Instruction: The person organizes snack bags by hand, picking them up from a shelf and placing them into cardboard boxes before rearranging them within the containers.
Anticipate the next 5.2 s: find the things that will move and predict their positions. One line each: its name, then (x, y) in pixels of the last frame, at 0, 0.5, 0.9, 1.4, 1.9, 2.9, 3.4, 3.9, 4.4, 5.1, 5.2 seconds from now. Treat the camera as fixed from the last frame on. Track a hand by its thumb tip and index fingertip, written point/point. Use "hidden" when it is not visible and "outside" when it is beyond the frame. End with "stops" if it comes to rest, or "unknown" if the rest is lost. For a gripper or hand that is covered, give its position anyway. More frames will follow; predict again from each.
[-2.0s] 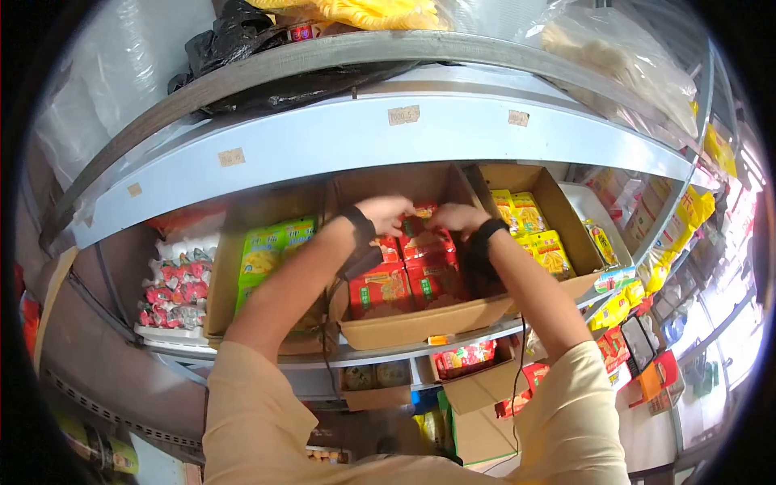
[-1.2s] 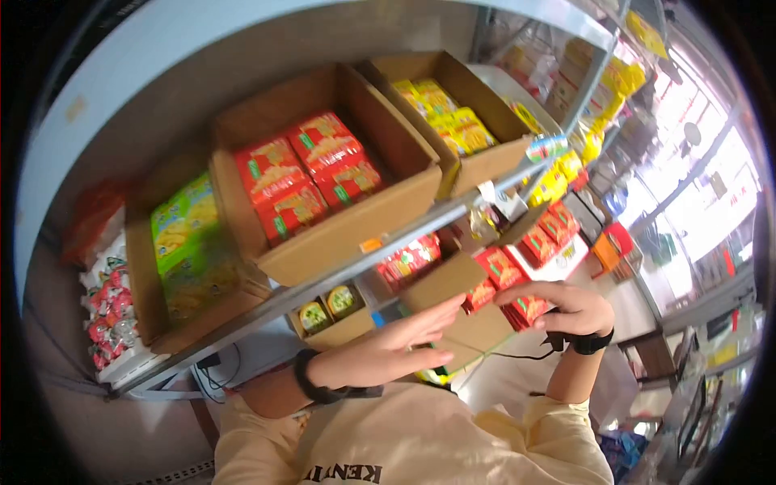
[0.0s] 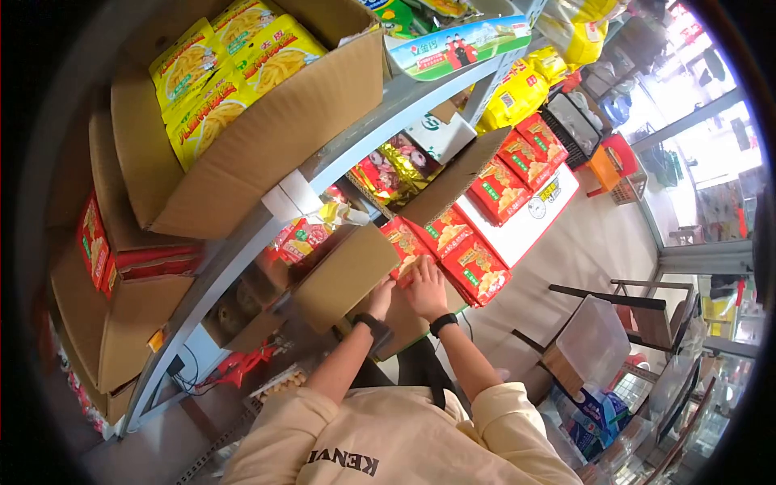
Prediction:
red snack bag: (405, 252) (398, 280) (400, 345) (123, 425) (71, 316) (98, 315) (96, 320) (101, 312) (121, 277) (115, 286) (112, 292)
left hand: (395, 280)/(392, 270) (387, 291)/(389, 289) (375, 362)/(375, 355) (144, 461)/(112, 435) (81, 360)/(77, 345) (113, 379)/(111, 367) (112, 382)/(112, 368) (111, 377)/(111, 366) (108, 381)/(106, 362) (111, 378)/(115, 367) (112, 376)/(112, 363)
right hand: (410, 289)/(416, 262) (412, 291)/(422, 279) (426, 368)/(418, 358) (184, 465)/(183, 455) (82, 330)/(86, 325) (118, 339)/(133, 327) (118, 343)/(126, 334) (86, 308)/(86, 292) (107, 287)/(95, 244) (113, 303)/(94, 280) (114, 318)/(101, 285)

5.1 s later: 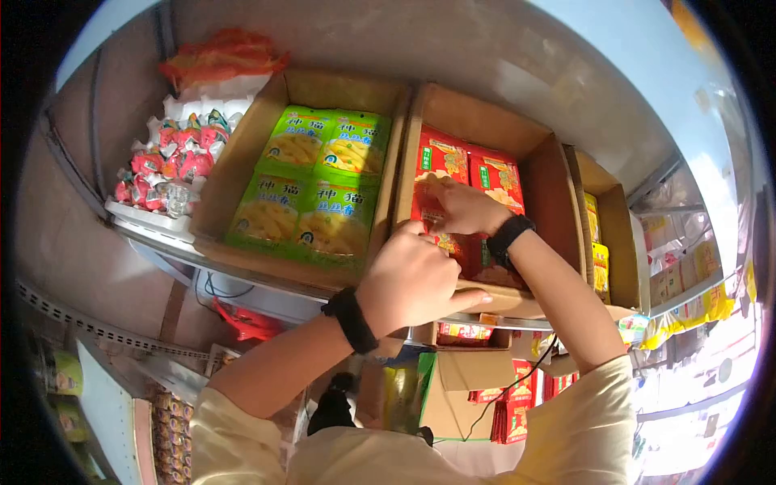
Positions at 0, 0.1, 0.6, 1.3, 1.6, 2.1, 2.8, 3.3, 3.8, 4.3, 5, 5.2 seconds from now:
red snack bag: (486, 390) (486, 390) (486, 390) (486, 390) (486, 390) (477, 388) (481, 430) (541, 315) (514, 250) (506, 244) stops
left hand: (472, 300)/(434, 282) (472, 299)/(436, 277) (514, 389)/(542, 335) (489, 433)/(478, 424) (478, 411)/(468, 406) (468, 390)/(467, 385) (473, 432)/(476, 426) (525, 357)/(535, 322) (528, 285)/(491, 286) (529, 324)/(505, 291) (516, 321)/(499, 288) (512, 316)/(491, 289)
right hand: (430, 233)/(422, 191) (436, 247)/(427, 205) (587, 353)/(593, 308) (530, 436)/(529, 430) (497, 417)/(501, 413) (478, 410)/(492, 397) (492, 449)/(488, 445) (596, 358)/(600, 348) (550, 291)/(550, 294) (524, 283)/(511, 280) (524, 281)/(505, 284) (522, 281)/(501, 284)

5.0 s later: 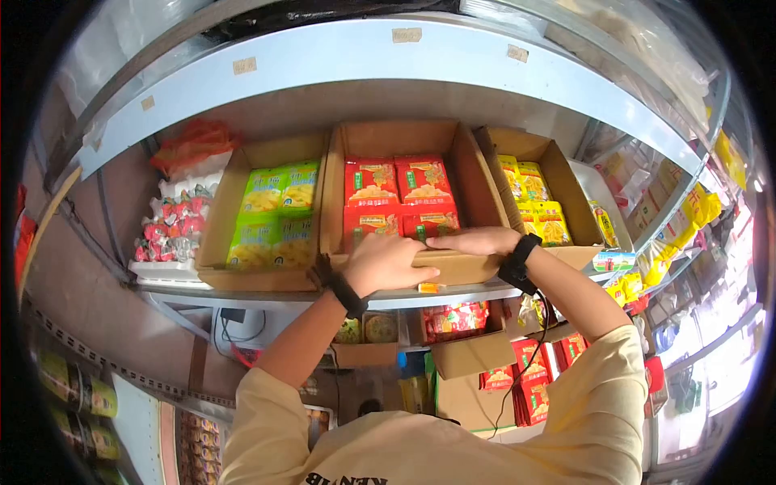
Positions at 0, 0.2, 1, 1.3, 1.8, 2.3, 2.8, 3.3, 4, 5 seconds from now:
red snack bag: (495, 378) (495, 378) (495, 378) (495, 378) (495, 378) (495, 378) (493, 376) (478, 403) (472, 347) (371, 183)
left hand: (434, 276)/(420, 257) (432, 274)/(415, 260) (438, 272)/(416, 255) (429, 300)/(437, 296) (483, 412)/(496, 400) (475, 400)/(473, 399) (483, 378)/(483, 377) (463, 406)/(465, 401) (434, 370)/(427, 352) (347, 206)/(343, 181)
right hand: (429, 241)/(430, 254) (426, 242)/(425, 255) (430, 241)/(433, 245) (506, 267)/(504, 248) (580, 395)/(571, 393) (519, 411)/(519, 411) (486, 399)/(499, 383) (493, 416)/(493, 418) (499, 380)/(514, 359) (388, 217)/(375, 198)

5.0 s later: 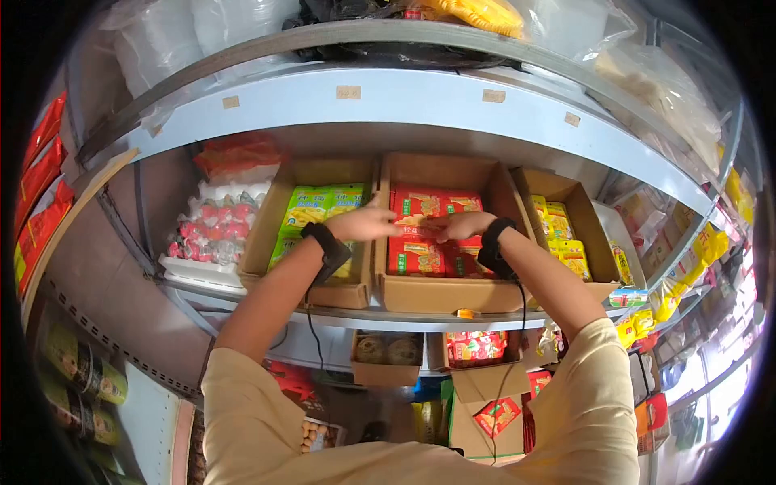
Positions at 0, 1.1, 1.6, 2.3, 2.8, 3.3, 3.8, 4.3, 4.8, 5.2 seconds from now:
red snack bag: (497, 415) (497, 415) (497, 415) (490, 417) (480, 435) (510, 430) (518, 360) (471, 237) (419, 253) (418, 255)
left hand: (401, 233)/(395, 208) (497, 321)/(499, 261) (497, 400)/(507, 380) (487, 420)/(489, 418) (478, 430)/(477, 432) (494, 431)/(499, 419) (486, 384)/(486, 370) (441, 278)/(449, 261) (406, 270)/(401, 268) (403, 270)/(400, 270)
right hand: (434, 246)/(421, 227) (504, 299)/(491, 268) (550, 408)/(549, 392) (507, 440)/(506, 436) (495, 442)/(491, 439) (520, 446)/(521, 440) (535, 393)/(548, 377) (512, 277)/(509, 269) (457, 269)/(453, 275) (449, 272)/(446, 282)

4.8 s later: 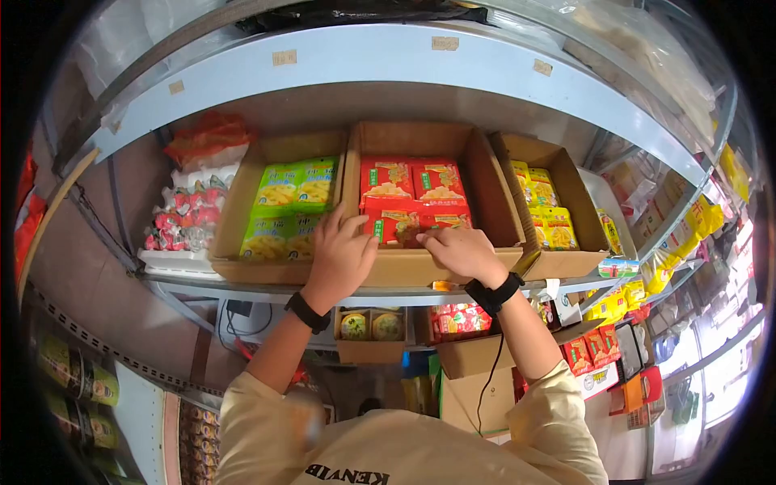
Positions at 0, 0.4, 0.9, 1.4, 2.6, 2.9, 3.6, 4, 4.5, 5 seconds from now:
red snack bag: (541, 402) (541, 402) (541, 402) (541, 402) (541, 402) (540, 402) (512, 425) (539, 394) (481, 292) (449, 220)
left hand: (373, 242)/(368, 240) (369, 242)/(367, 242) (371, 244)/(367, 243) (366, 247)/(370, 237) (530, 415)/(528, 418) (526, 406)/(519, 408) (507, 422)/(508, 419) (523, 392)/(530, 381) (460, 340)/(465, 312) (450, 244)/(426, 255)
right hand: (427, 239)/(426, 245) (420, 242)/(419, 253) (419, 245)/(420, 256) (431, 249)/(427, 238) (548, 428)/(547, 424) (555, 417)/(566, 412) (523, 443)/(523, 440) (538, 413)/(542, 400) (516, 340)/(523, 325) (475, 247)/(482, 246)

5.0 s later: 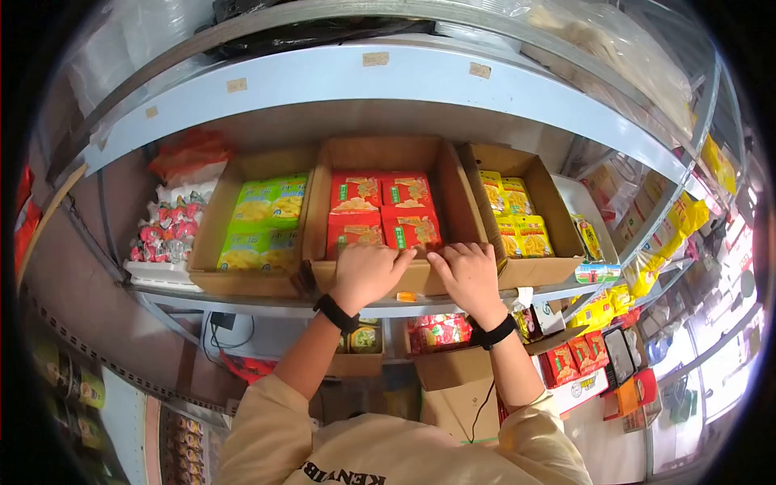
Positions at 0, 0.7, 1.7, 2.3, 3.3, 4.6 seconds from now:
left hand: (409, 255)/(388, 266) (411, 254)/(386, 272) (411, 254)/(388, 268) (412, 256)/(387, 268) (443, 377)/(457, 362) (508, 423)/(502, 424)
right hand: (434, 256)/(444, 256) (413, 252)/(415, 253) (414, 253)/(414, 259) (418, 258)/(411, 247) (505, 362)/(502, 353) (527, 434)/(535, 431)

